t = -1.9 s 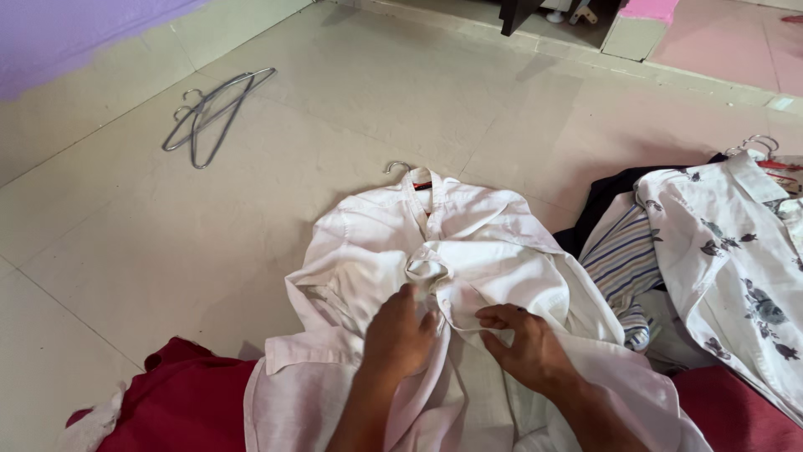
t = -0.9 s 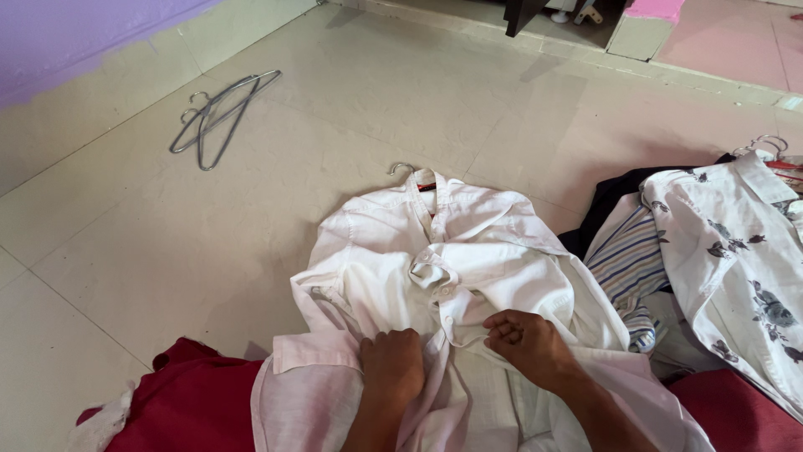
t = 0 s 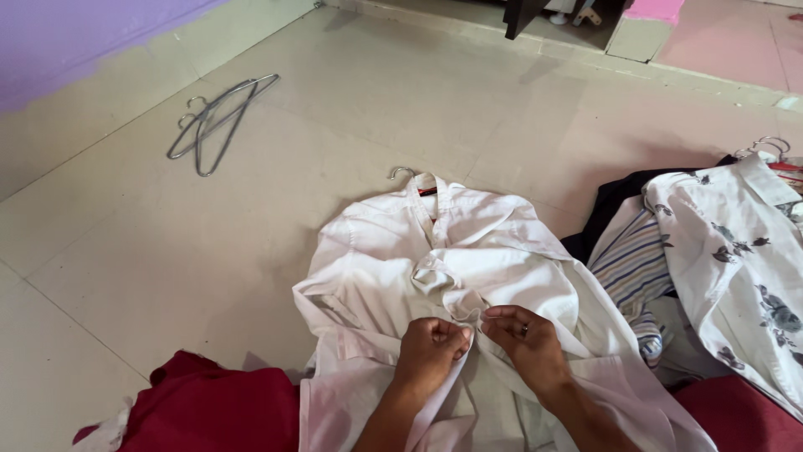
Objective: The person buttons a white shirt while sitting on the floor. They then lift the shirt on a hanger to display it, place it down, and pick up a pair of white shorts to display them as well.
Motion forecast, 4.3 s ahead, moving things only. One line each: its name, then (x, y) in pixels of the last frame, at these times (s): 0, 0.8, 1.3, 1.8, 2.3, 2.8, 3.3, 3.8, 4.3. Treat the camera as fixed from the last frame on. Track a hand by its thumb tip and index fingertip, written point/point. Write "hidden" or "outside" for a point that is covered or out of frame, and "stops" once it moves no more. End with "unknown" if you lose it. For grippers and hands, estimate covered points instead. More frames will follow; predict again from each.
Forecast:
left hand: (467, 331)/(463, 341) (463, 330)/(465, 339) (463, 328)/(464, 343) (459, 322)/(462, 340) (459, 317)/(462, 333) (465, 316)/(464, 323) (466, 315)/(453, 305) (471, 312)/(454, 302) (470, 318)/(459, 305)
right hand: (487, 328)/(486, 319) (478, 330)/(477, 321) (488, 330)/(476, 318) (478, 341)/(469, 318) (473, 338)/(475, 319) (476, 338)/(478, 317) (478, 328)/(479, 316) (484, 319)/(481, 309) (485, 321)/(485, 310)

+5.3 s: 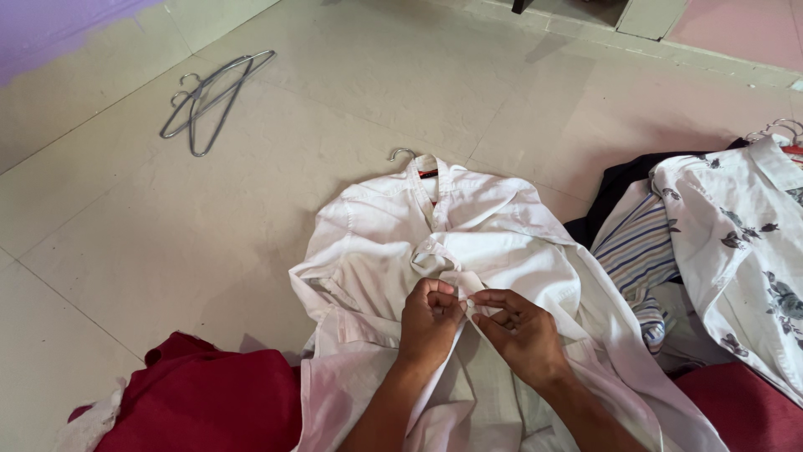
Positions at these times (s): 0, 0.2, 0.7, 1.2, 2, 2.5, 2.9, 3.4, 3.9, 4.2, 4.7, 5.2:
left hand: (464, 302)/(453, 292) (459, 289)/(450, 283) (462, 262)/(453, 238) (438, 312)/(433, 291) (434, 291)/(428, 287) (483, 320)/(478, 318) (481, 313)/(480, 316) (484, 309)/(486, 314) (486, 309)/(488, 315) (483, 309)/(485, 314) stops
right hand: (477, 322)/(477, 302) (481, 318)/(483, 294) (511, 289)/(518, 274) (514, 306)/(518, 299) (510, 308)/(508, 290) (507, 301)/(508, 286) (508, 302)/(507, 284) (506, 307)/(503, 286) (507, 305)/(505, 286) (508, 308)/(505, 286) (496, 314)/(499, 293) (487, 320)/(490, 298)

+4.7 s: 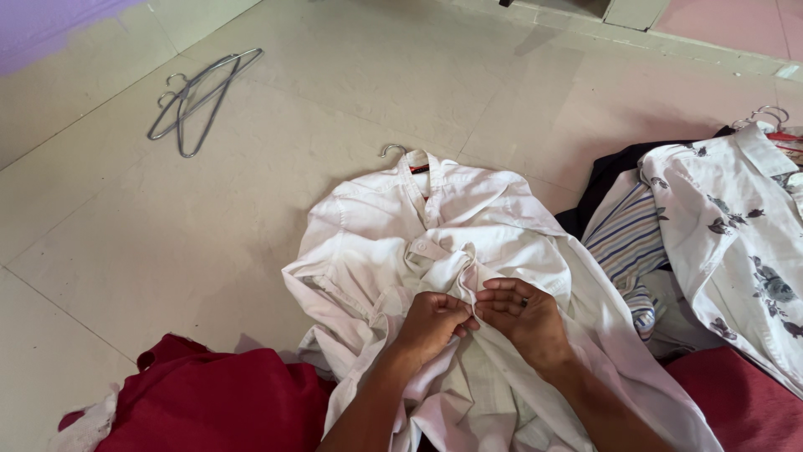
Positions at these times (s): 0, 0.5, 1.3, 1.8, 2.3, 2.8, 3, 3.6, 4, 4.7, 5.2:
left hand: (472, 308)/(474, 316) (469, 304)/(470, 314) (466, 303)/(460, 303) (461, 307)/(454, 303) (461, 301)/(447, 302) (462, 298)/(441, 305) (463, 299)/(442, 306) (467, 302)/(451, 307) (465, 305)/(448, 307) stops

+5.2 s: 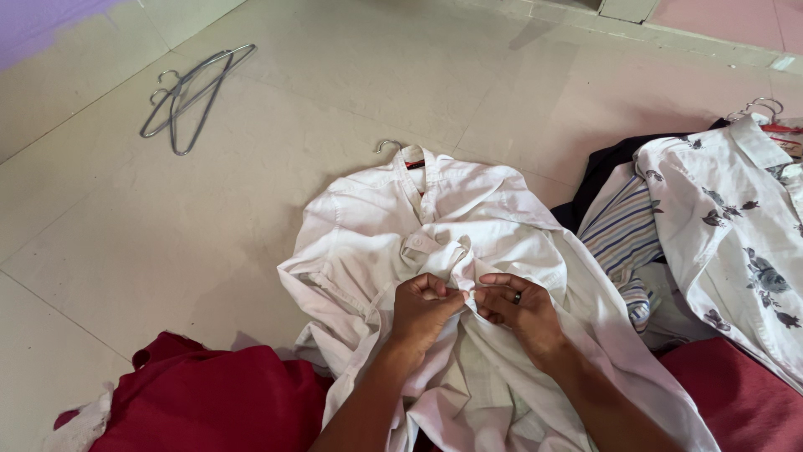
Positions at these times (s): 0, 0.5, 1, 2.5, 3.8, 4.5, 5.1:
white shirt on red hanger: (458, 286) (455, 293) (455, 297) (460, 291) (462, 297) (453, 273) (416, 248)
left hand: (463, 295)/(445, 297) (445, 273)/(430, 278) (441, 304)/(440, 293) (452, 293)/(421, 288) (437, 266)/(425, 262) (469, 291)/(456, 299) (382, 217)/(373, 203)
right hand: (482, 296)/(481, 283) (472, 315)/(476, 298) (481, 305)/(483, 296) (494, 315)/(495, 302) (553, 276)/(551, 262) (485, 317)/(480, 304) (473, 208)/(472, 194)

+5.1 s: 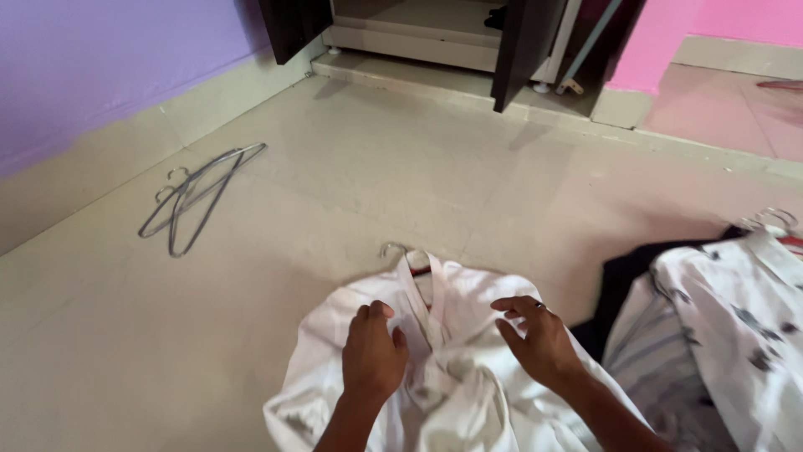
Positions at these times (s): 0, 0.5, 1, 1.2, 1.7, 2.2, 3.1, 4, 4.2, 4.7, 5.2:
white shirt on red hanger: (439, 370) (430, 343) (457, 172) outside hidden hidden hidden hidden hidden hidden hidden
left hand: (399, 332)/(389, 315) (362, 295)/(352, 289) (311, 11)/(287, 10) unknown
right hand: (501, 321)/(498, 304) (470, 287)/(474, 274) (596, 8)/(606, 10) unknown

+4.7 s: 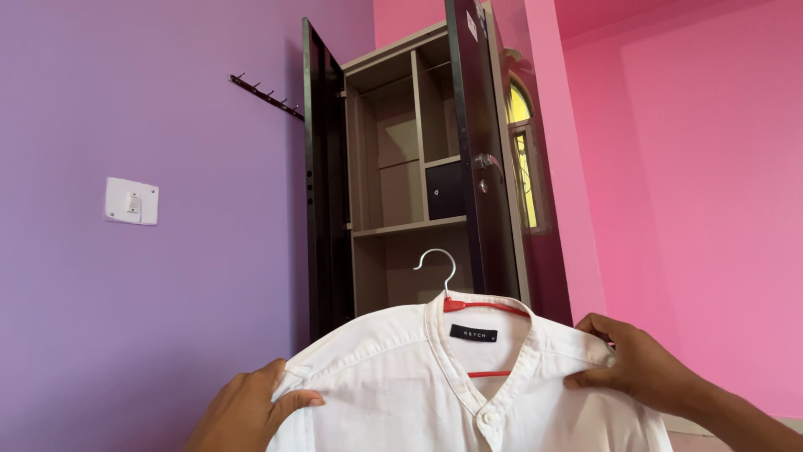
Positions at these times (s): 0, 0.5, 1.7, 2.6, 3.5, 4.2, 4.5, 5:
white shirt on red hanger: (470, 398) (458, 392) (474, 404) (458, 420) (456, 423) (469, 426) stops
left hand: (322, 395)/(280, 398) (310, 411)/(269, 393) (321, 382)/(304, 370) (306, 407)/(271, 399) (299, 390)/(261, 399) (326, 407)/(297, 362) (319, 401)/(301, 381) (312, 389)/(286, 387)
right hand: (559, 379)/(569, 347) (565, 396)/(570, 345) (557, 381)/(570, 356) (539, 374)/(552, 319) (541, 364)/(573, 330) (560, 371)/(581, 345) (559, 369)/(581, 342) (547, 362)/(576, 326)

